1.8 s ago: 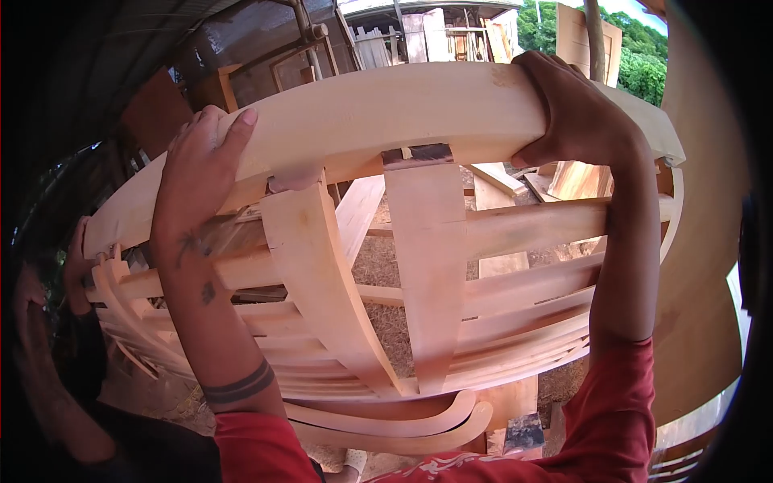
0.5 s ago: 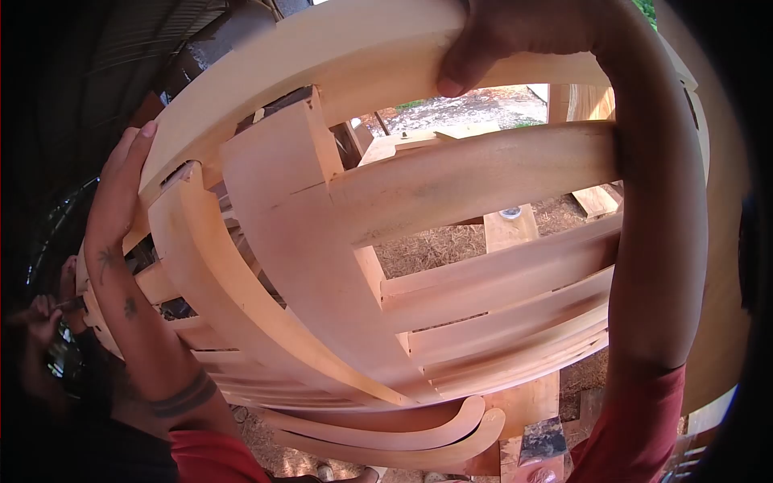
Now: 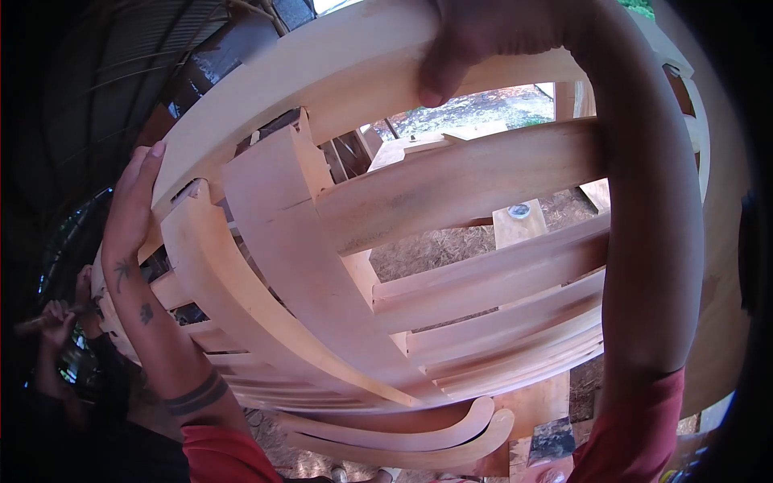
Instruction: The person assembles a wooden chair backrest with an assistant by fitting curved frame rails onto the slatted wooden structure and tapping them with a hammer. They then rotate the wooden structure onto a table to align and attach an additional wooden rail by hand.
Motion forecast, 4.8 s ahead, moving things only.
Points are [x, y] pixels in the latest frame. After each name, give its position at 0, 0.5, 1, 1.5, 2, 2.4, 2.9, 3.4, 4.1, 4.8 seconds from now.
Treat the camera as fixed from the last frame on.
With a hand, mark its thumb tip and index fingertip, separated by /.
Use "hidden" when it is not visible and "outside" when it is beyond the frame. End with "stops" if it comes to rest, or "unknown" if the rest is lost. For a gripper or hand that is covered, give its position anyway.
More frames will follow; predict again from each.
slatted wooden backrest frame: [263, 287] [274, 292] [271, 271] [282, 276] [317, 300] [290, 303] [328, 294] [341, 289] [338, 292] [324, 291]
left hand: [155, 143]/[166, 164] [158, 143]/[165, 165] [155, 145]/[165, 164] [149, 156]/[162, 167] [156, 167]/[163, 168] [160, 159]/[167, 177] [175, 160]/[168, 181] [170, 158]/[153, 157] [179, 159]/[170, 165] [179, 157]/[174, 174]
right hand: [420, 101]/[445, 57] [420, 100]/[411, 47] [436, 89]/[435, 31] [457, 104]/[446, 50] [474, 127]/[454, 63] [458, 108]/[431, 17] [487, 109]/[418, 10] [499, 99]/[438, 1] [489, 110]/[426, 16] [655, 128]/[649, 121]

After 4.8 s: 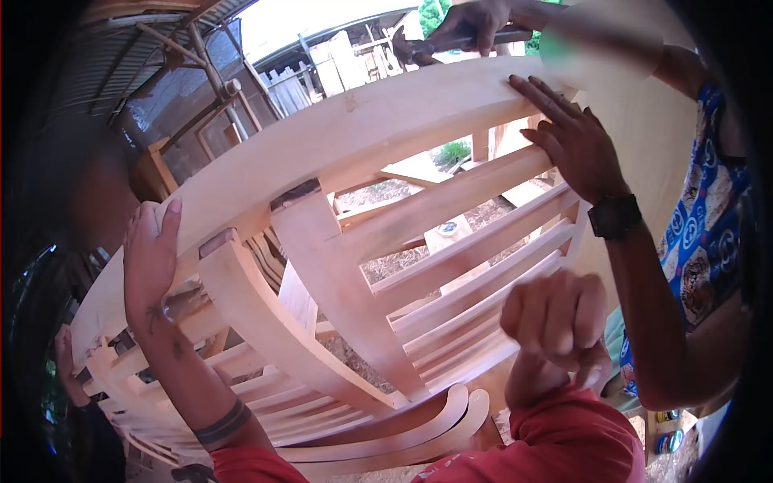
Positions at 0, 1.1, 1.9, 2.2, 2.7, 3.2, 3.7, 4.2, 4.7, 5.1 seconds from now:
slatted wooden backrest frame: [302, 308] [299, 418] outside outside outside outside outside [370, 474] outside outside
left hand: [173, 202]/[162, 219] [131, 308]/[125, 303] [126, 379]/[122, 365] [123, 373]/[117, 358] [122, 381]/[120, 368] [111, 381]/[120, 367] [110, 372]/[120, 362] [73, 445]/[72, 393] outside outside
right hand: [530, 142]/[528, 137] outside [413, 235]/[475, 188] [340, 268]/[464, 208] [357, 221]/[455, 183] [384, 217]/[451, 206] [397, 212]/[446, 189] [412, 158]/[432, 160] [430, 187]/[433, 189] [432, 207]/[435, 198]

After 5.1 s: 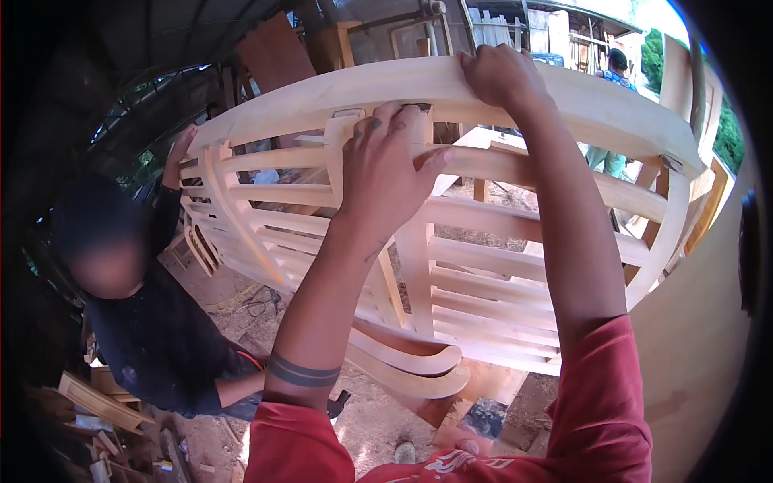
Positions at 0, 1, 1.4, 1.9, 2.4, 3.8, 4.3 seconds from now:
slatted wooden backrest frame: [389, 235] [392, 244] [391, 243] [386, 239] [389, 246] [400, 245] [415, 245]
left hand: [435, 151]/[404, 108] [423, 179]/[409, 106] [408, 316]/[395, 241] [411, 461]/[406, 426] [455, 448]/[452, 422] [449, 441]/[447, 418] [571, 267]/[563, 223]
right hand: [462, 56]/[481, 72] [463, 56]/[479, 71] [463, 57]/[479, 71] [462, 56]/[480, 67] [503, 56]/[530, 62] [517, 58]/[532, 72] [543, 74]/[553, 70]

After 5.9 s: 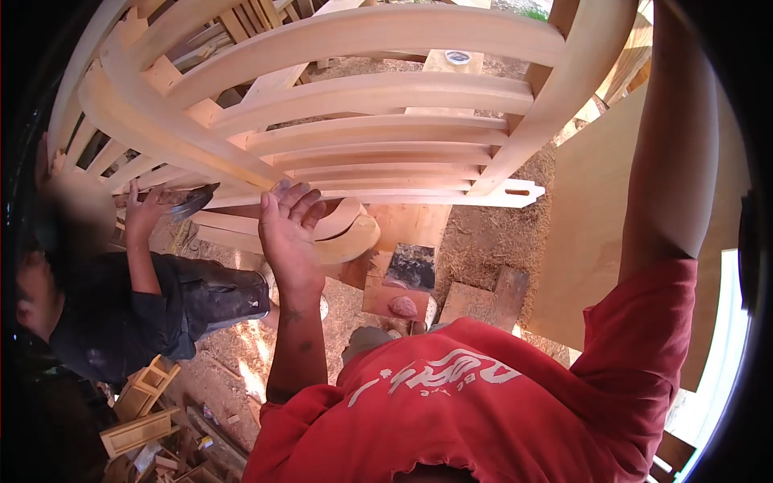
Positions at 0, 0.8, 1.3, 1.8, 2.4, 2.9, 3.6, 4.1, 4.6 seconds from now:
slatted wooden backrest frame: hidden hidden outside [348, 68] [428, 9] outside outside [507, 6] [497, 18]

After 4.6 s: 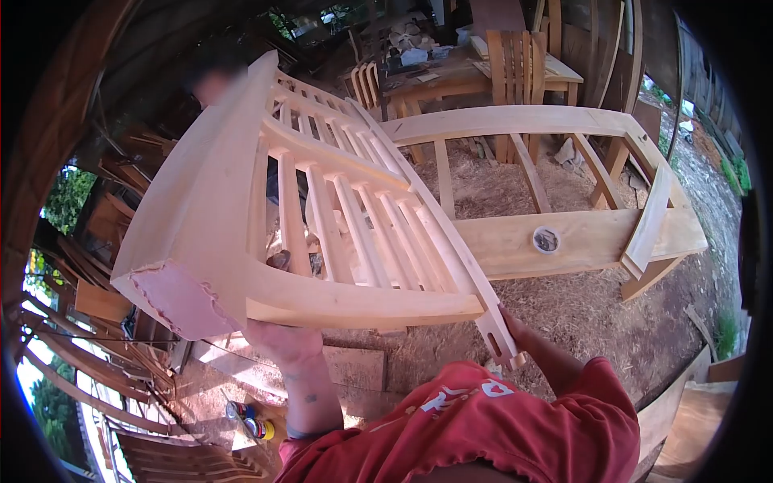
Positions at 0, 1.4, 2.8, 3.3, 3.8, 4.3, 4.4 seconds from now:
slatted wooden backrest frame: [338, 175] [380, 180] [412, 209] [420, 212] [417, 215] stops
left hand: [231, 296]/[245, 259] [282, 321]/[298, 315] [329, 339]/[339, 332] [344, 342]/[351, 336] stops
right hand: [499, 304]/[480, 320] [536, 333]/[532, 351] [554, 342]/[557, 361] [557, 342]/[558, 362] [552, 339]/[558, 359] stops

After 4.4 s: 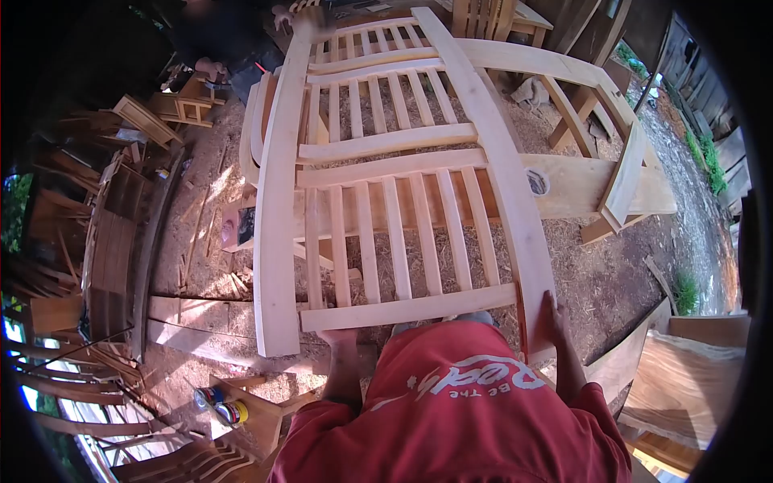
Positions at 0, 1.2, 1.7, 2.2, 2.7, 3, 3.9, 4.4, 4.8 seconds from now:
left hand: [314, 312]/[323, 301] [316, 326]/[323, 310] [346, 299]/[345, 311] stops

